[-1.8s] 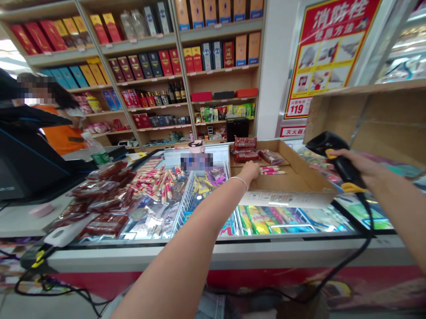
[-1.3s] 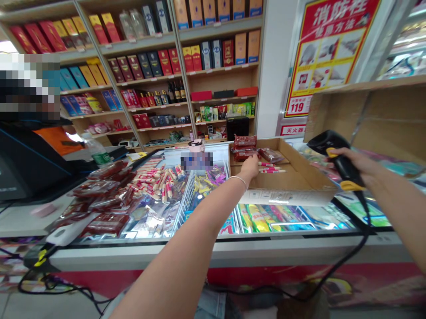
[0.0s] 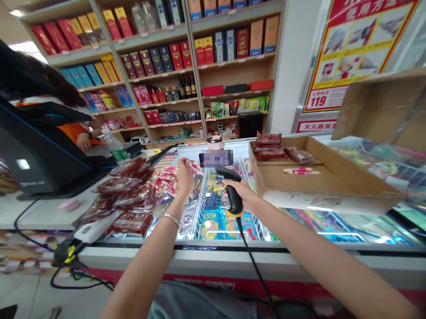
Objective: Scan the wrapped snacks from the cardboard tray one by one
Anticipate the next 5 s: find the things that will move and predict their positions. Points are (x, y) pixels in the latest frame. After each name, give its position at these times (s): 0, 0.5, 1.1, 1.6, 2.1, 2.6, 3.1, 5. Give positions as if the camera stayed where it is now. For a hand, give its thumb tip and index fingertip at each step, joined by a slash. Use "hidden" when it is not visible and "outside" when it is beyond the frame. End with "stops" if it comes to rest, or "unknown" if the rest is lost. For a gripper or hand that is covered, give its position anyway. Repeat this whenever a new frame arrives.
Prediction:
black and yellow barcode scanner: (232, 190) (231, 195) (231, 194) (231, 194) (232, 193) (232, 194) (232, 194) (398, 160)
left hand: (187, 161)/(189, 161) (189, 161)/(192, 160) (193, 162)/(194, 160) (193, 162)/(195, 159) (194, 162)/(195, 159) (176, 162)/(177, 159) (172, 169)/(175, 171) unknown
right hand: (223, 181)/(226, 182) (221, 188)/(226, 187) (220, 188)/(223, 188) (221, 188)/(223, 188) (221, 189)/(223, 189) (220, 189)/(223, 188) (221, 189)/(224, 189) (381, 154)/(381, 160)

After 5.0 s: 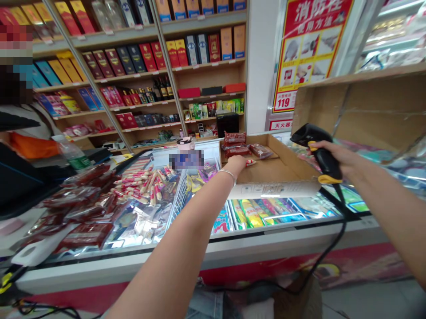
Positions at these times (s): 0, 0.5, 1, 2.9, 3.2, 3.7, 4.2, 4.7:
black and yellow barcode scanner: (321, 151) (300, 140) (198, 166) (193, 195) stops
pink and cream snack stick: hidden (203, 148) (156, 162) (145, 166) (149, 168) (151, 168) (151, 165) (149, 163)
right hand: (311, 147)/(310, 151) (288, 137)/(288, 140) (189, 161)/(191, 163) (182, 190)/(185, 191) stops

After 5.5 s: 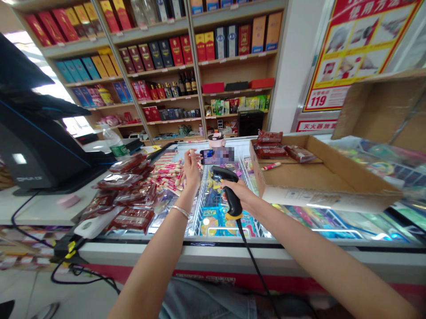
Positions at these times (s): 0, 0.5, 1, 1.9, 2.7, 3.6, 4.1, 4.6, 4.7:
pink and cream snack stick: (196, 155) (196, 155) (198, 155) (199, 155) (199, 155) (198, 159) (169, 157) hidden hidden
left hand: (192, 152)/(196, 152) (192, 151)/(196, 152) (192, 151)/(197, 151) (195, 152)/(200, 152) (195, 151)/(199, 151) (195, 151)/(198, 151) (172, 164)/(168, 157) (174, 165)/(173, 165) (174, 164)/(175, 165)
right hand: (221, 184)/(224, 184) (220, 184)/(223, 183) (222, 183)/(226, 182) (221, 182)/(224, 183) (221, 181)/(224, 182) (222, 182)/(225, 182) (219, 185)/(223, 184) (219, 184)/(223, 183) (220, 179)/(224, 174)

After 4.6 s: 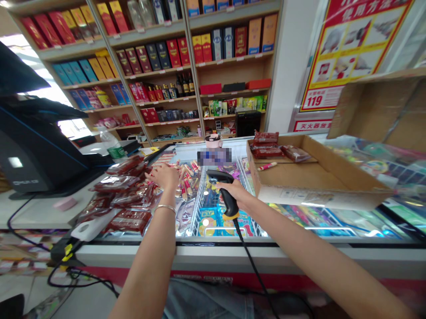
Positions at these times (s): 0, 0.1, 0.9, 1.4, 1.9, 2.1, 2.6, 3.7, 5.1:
black and yellow barcode scanner: (226, 191) (226, 188) (391, 157) (390, 159) (380, 132) (298, 140) (232, 187) (233, 192) (233, 193)
pink and cream snack stick: (267, 166) (267, 166) (267, 166) (268, 166) (208, 143) (190, 158) (186, 163) (195, 166) (189, 161)
left hand: (171, 167)/(170, 167) (171, 166)/(172, 167) (274, 163)/(274, 157) (264, 166)/(263, 167) (219, 152)/(215, 144) (198, 160)/(195, 158) (192, 163)/(187, 163) (198, 165)/(194, 157) (190, 162)/(190, 155)
right hand: (215, 185)/(219, 184) (216, 180)/(220, 176) (375, 153)/(376, 160) (375, 155)/(376, 160) (364, 127)/(360, 133) (290, 131)/(287, 136) (222, 180)/(224, 179) (222, 185)/(224, 184) (221, 186)/(225, 185)

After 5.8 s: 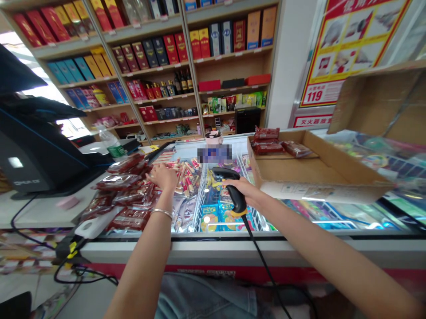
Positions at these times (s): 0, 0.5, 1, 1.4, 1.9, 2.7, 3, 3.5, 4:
black and yellow barcode scanner: (234, 190) (260, 165) (376, 142) (381, 143) (362, 122) (233, 171) stops
dark red snack packet: (267, 133) (267, 133) (267, 133) (268, 133) (239, 130) (198, 151) (204, 150) (209, 150) (208, 150)
dark red snack packet: (266, 141) (266, 141) (266, 141) (266, 141) (270, 140) (287, 162) stops
left hand: (168, 170)/(170, 168) (170, 166)/(174, 163) (257, 144)/(261, 141) (267, 151)/(262, 145) (235, 142)/(229, 130) (192, 160)/(196, 148) (195, 160)/(200, 146) (200, 161)/(204, 146) (201, 161)/(204, 147)
right hand: (223, 183)/(226, 183) (246, 158)/(250, 151) (363, 137)/(362, 142) (368, 138)/(367, 144) (346, 119)/(343, 123) (223, 165)/(231, 154) (220, 169)/(228, 157) stops

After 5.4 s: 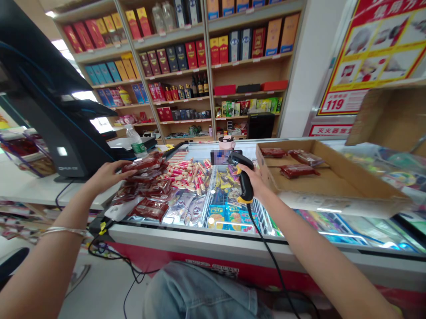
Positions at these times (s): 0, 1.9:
left hand: (137, 170)/(131, 164) (282, 170)/(279, 162)

